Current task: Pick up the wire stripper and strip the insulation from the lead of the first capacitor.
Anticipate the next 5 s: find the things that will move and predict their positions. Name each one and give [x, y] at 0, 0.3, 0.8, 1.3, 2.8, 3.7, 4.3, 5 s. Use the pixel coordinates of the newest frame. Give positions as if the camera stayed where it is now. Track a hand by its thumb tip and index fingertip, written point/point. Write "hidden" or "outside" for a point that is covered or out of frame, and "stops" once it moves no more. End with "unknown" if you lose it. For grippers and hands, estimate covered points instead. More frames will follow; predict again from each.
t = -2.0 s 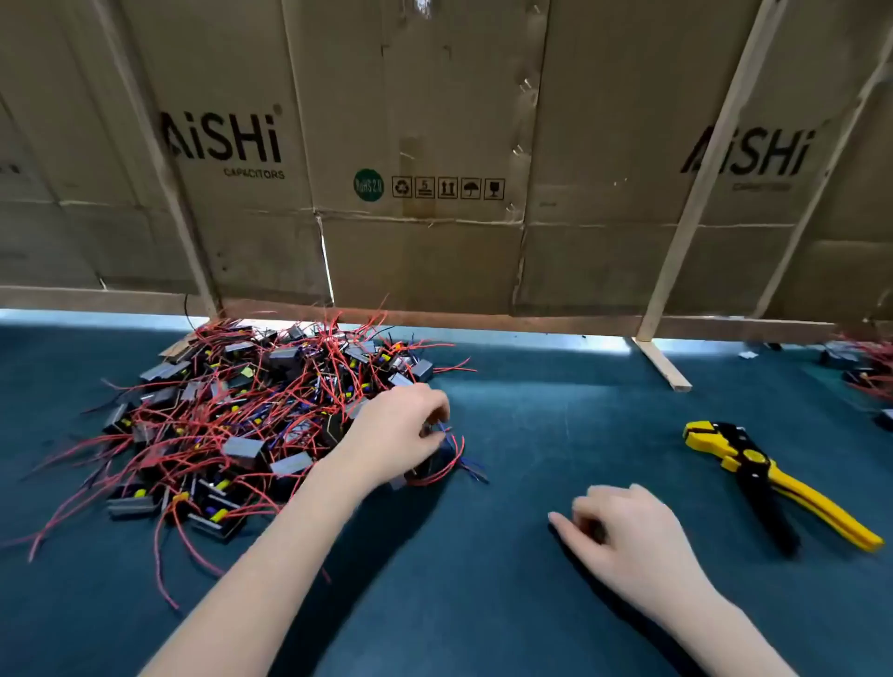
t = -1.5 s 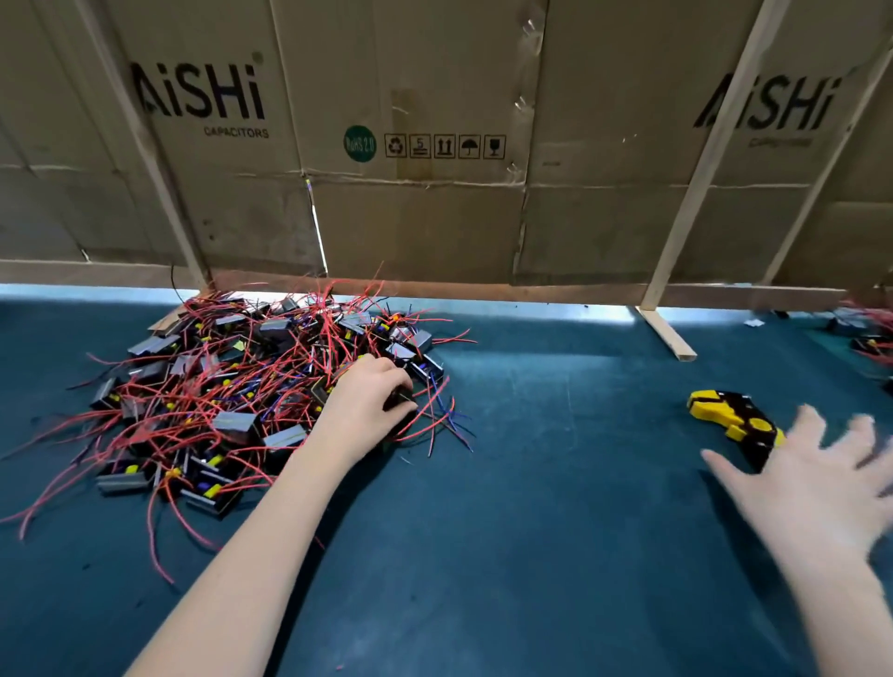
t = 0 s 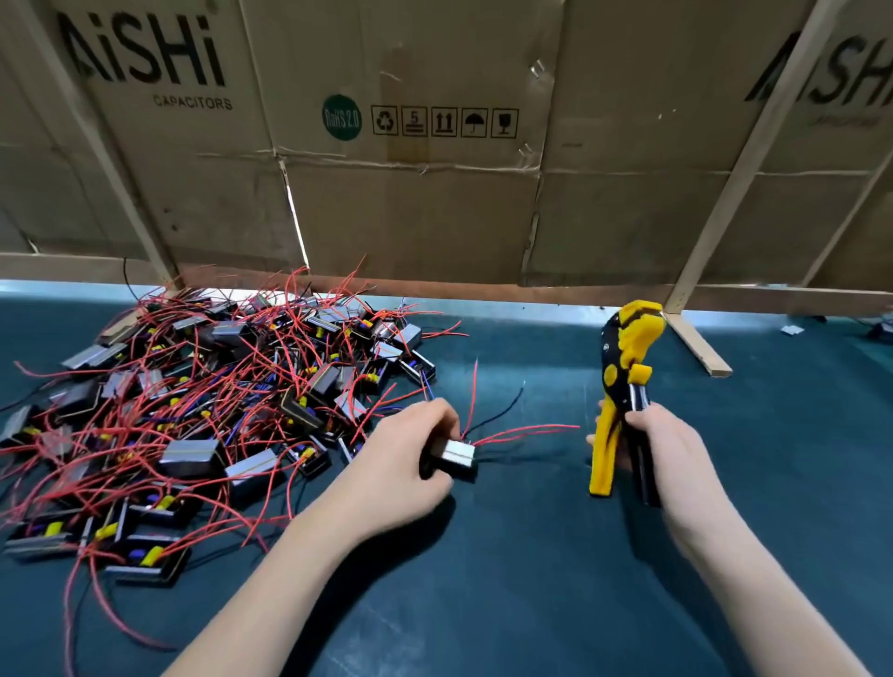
yellow and black wire stripper: [625, 391] [610, 409] [617, 393] [571, 399] [576, 428] [590, 413] [580, 431] [632, 387]
black-grey capacitor with red leads: [451, 456] [453, 467] [452, 459] [444, 456] hidden hidden hidden [541, 443]
left hand: [439, 471]/[451, 448] [476, 473]/[459, 458] [485, 446]/[475, 459] [458, 406]/[475, 417] [486, 438]/[469, 454] [491, 455]/[476, 487] [492, 460]/[476, 491] [526, 488]/[546, 413]
right hand: [619, 411]/[600, 426] [584, 419]/[584, 431] [609, 432]/[580, 401] [555, 436]/[558, 443] [571, 454]/[628, 461] [578, 429]/[639, 425] [574, 458]/[634, 469] [616, 403]/[666, 410]

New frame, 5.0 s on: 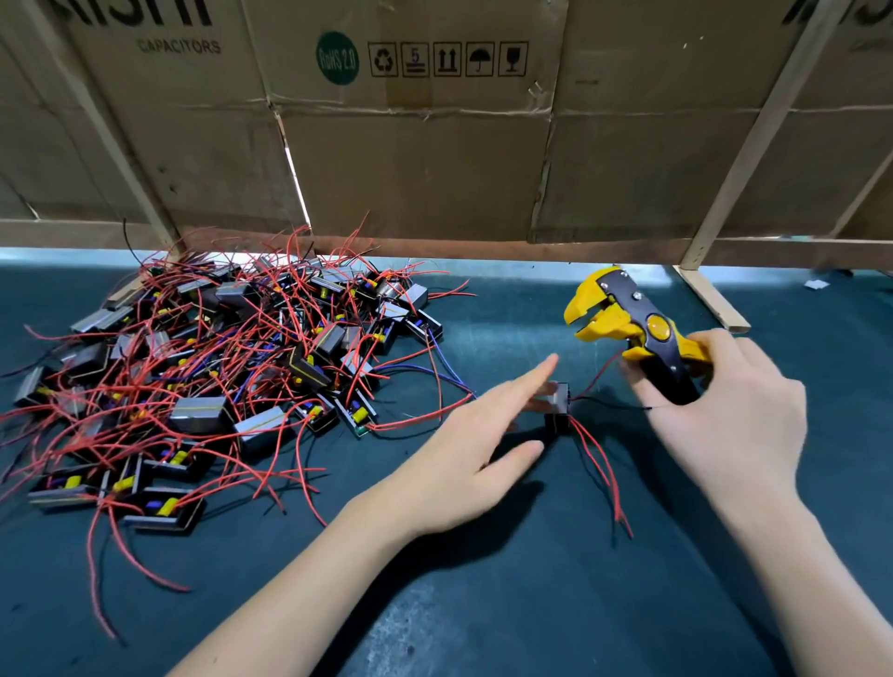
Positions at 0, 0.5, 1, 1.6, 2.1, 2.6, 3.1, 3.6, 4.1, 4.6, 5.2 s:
yellow and black wire stripper: [646, 335] [562, 375] [672, 346] [623, 348] [594, 369] [575, 379] [564, 383] [564, 383] [591, 375] [572, 377] [586, 370]
black-grey capacitor with red leads: [550, 399] hidden hidden [773, 373] stops
black-grey capacitor with red leads: [356, 410] [392, 417] [438, 425] [449, 414] [450, 441] [464, 455] stops
left hand: [534, 441]/[555, 367] [427, 415]/[415, 411] [456, 387]/[450, 405] [476, 398]/[481, 384] [487, 420]/[491, 424] [485, 408]/[485, 419] [488, 404]/[482, 417] [483, 410]/[480, 406] [484, 403]/[481, 420] [484, 409]/[475, 425] [476, 403]/[467, 419]
right hand: [628, 356]/[680, 363] [542, 425]/[550, 427] [647, 365]/[694, 397] [597, 374]/[637, 382] [583, 393]/[643, 392] [576, 400]/[633, 394] [570, 409]/[623, 410] [569, 412]/[623, 409] [590, 402]/[648, 394] [575, 409]/[629, 403] [581, 401]/[639, 390]

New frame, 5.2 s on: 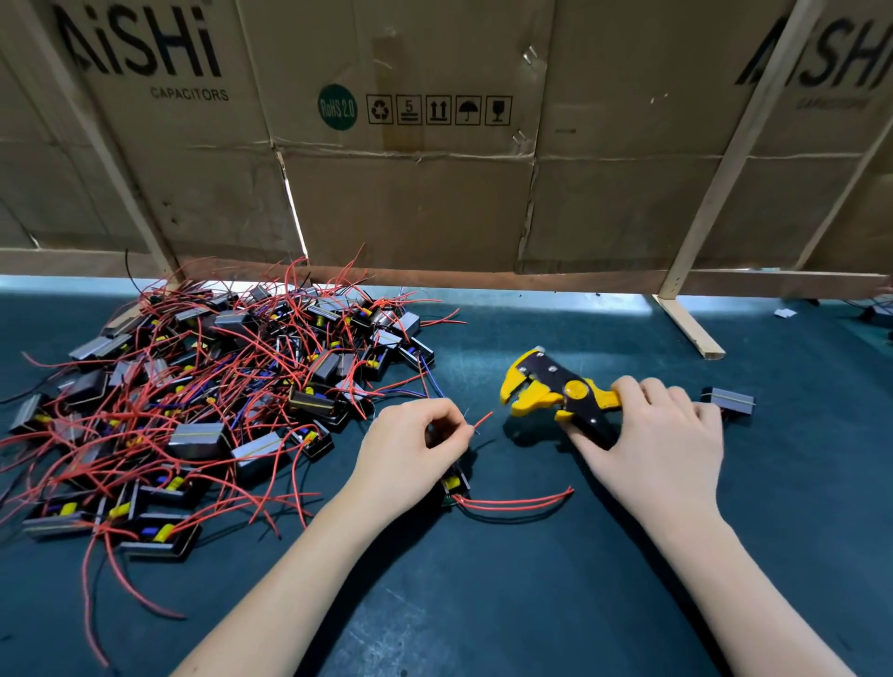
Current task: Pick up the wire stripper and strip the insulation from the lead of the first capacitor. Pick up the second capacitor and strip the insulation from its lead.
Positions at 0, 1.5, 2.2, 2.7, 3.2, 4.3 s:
yellow and black wire stripper: [572, 395] [627, 371] [628, 376] [606, 375] [596, 376] [550, 402]
black-grey capacitor with red leads: [452, 482] [698, 426] stops
black-grey capacitor with red leads: hidden [391, 361] [514, 490] [545, 497] [526, 517] [460, 455]
left hand: [467, 428]/[459, 443] [362, 336]/[369, 325] [492, 436]/[495, 422] [514, 475]/[549, 466] [560, 551]/[563, 515] [473, 436]/[460, 425]
right hand: [567, 425]/[622, 414] [597, 375]/[583, 407] [601, 380]/[580, 420] [581, 398]/[611, 432] [576, 401]/[604, 428] [551, 415]/[612, 415]

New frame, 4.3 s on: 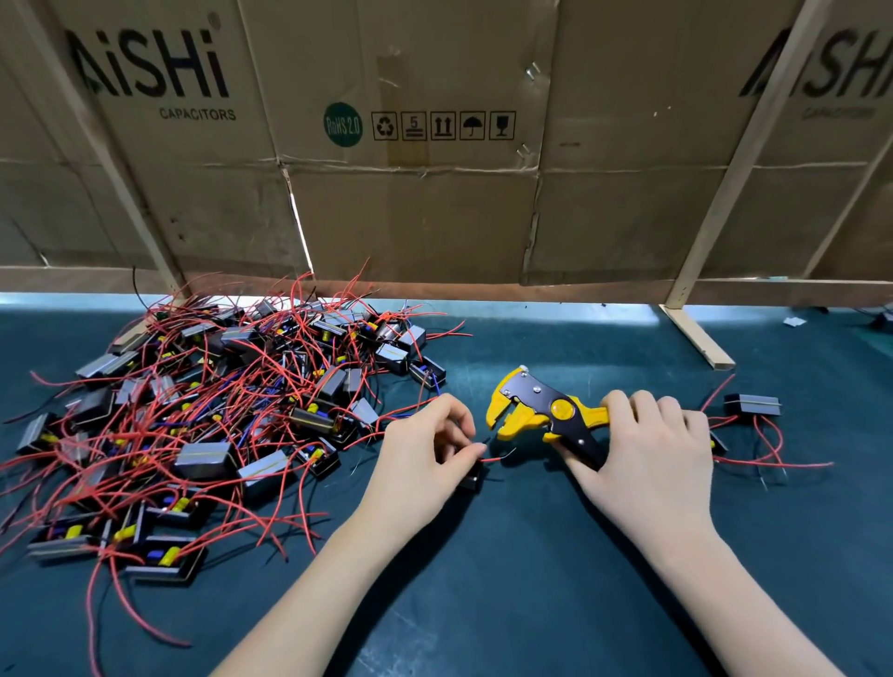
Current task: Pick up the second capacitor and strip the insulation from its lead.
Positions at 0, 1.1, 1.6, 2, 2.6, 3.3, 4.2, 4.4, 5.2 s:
yellow and black wire stripper: [558, 416] [548, 419] [573, 419] [567, 424] [558, 426] [598, 400] [528, 414] [504, 446] [628, 387]
black-grey capacitor with red leads: [469, 472] [469, 475] [471, 467] [468, 467] [467, 463] [494, 458] hidden hidden [684, 423]
black-grey capacitor with blue and red leads: [364, 416] [364, 416] [364, 416] [364, 416] [364, 416] [364, 416] [376, 417] [372, 420] [461, 449]
left hand: [481, 452]/[468, 441] [479, 451]/[469, 445] [481, 454]/[484, 457] [478, 448]/[481, 452] [477, 449]/[482, 450] [494, 489]/[511, 442] [385, 429]/[361, 393] [379, 429]/[360, 390] [465, 462]/[472, 435]
right hand: [559, 430]/[622, 430] [562, 452]/[612, 460] [577, 448]/[635, 438] [573, 451]/[628, 441] [565, 461]/[620, 462] [593, 422]/[651, 412] [519, 453]/[546, 417] [504, 479]/[513, 433] [602, 389]/[588, 430]

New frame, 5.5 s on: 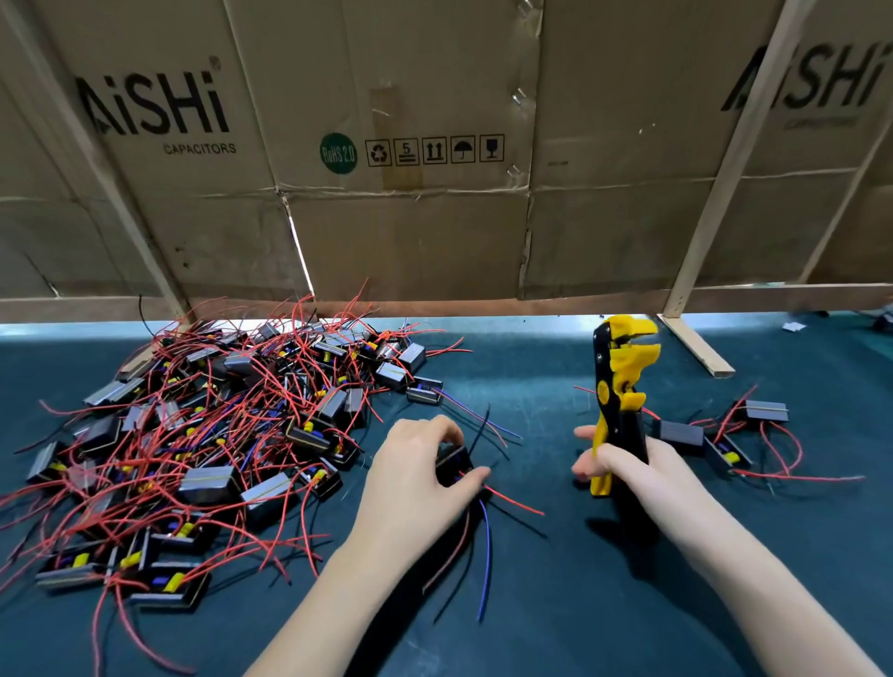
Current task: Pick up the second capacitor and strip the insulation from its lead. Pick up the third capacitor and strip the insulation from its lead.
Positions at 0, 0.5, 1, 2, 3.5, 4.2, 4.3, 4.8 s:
yellow and black wire stripper: [619, 402] [515, 419] [552, 424] [567, 418] [561, 418] [584, 406] [580, 408] [556, 416]
black-grey capacitor with blue and red leads: [453, 465] [475, 461] hidden hidden [450, 484] [445, 481] stops
left hand: [488, 461]/[465, 441] [533, 441]/[523, 449] [511, 445]/[516, 430] [472, 443]/[464, 471] [468, 457]/[482, 460] [485, 462]/[477, 460] [475, 447]/[471, 449] [457, 438]/[458, 451]
right hand: [574, 462]/[573, 459] [491, 523]/[490, 473] [582, 525]/[524, 465] [579, 479]/[619, 446] [584, 483]/[633, 446] [592, 465]/[646, 433] [591, 471]/[643, 436] [573, 476]/[623, 442]

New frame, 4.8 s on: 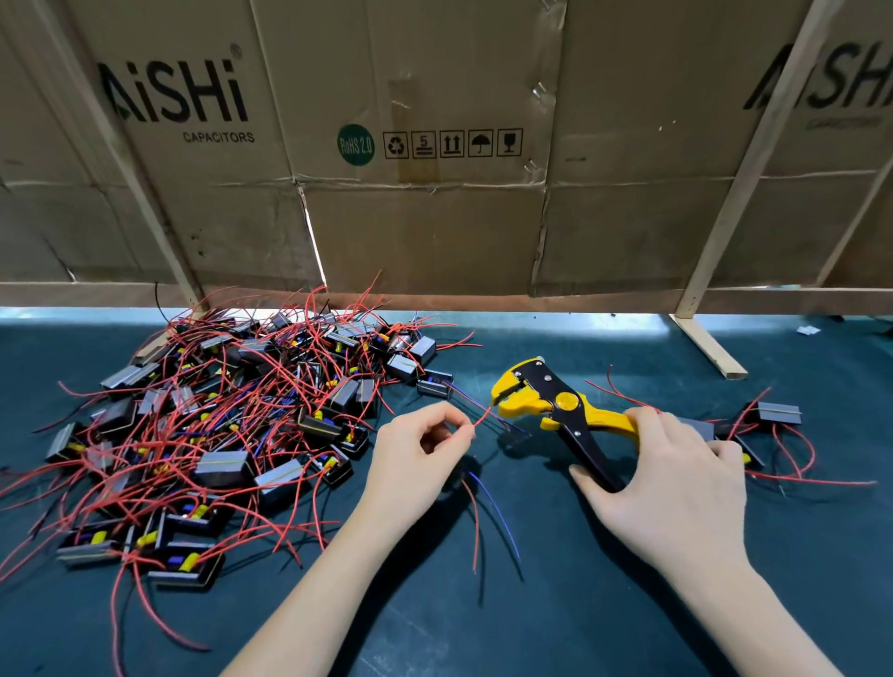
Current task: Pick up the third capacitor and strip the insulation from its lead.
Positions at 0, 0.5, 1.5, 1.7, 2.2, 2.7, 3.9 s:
yellow and black wire stripper: [567, 412] [558, 416] [560, 415] [569, 404] [611, 374] [584, 402] [604, 387]
black-grey capacitor with blue and red leads: [453, 469] [446, 459] [445, 461] [481, 468] [594, 492] stops
black-grey capacitor with blue and red leads: [434, 384] [434, 384] [434, 384] [434, 384] [434, 384] [437, 399] [475, 468]
left hand: [468, 430]/[469, 444] [461, 429]/[463, 443] [466, 431]/[466, 444] [481, 429]/[481, 440] [461, 434]/[462, 396] [454, 419]/[436, 373] [489, 457]/[482, 438]
right hand: [583, 472]/[634, 440] [580, 474]/[626, 439] [588, 480]/[631, 454] [587, 456]/[642, 419] [588, 439]/[634, 400] [609, 476]/[646, 422] [594, 451]/[643, 419]

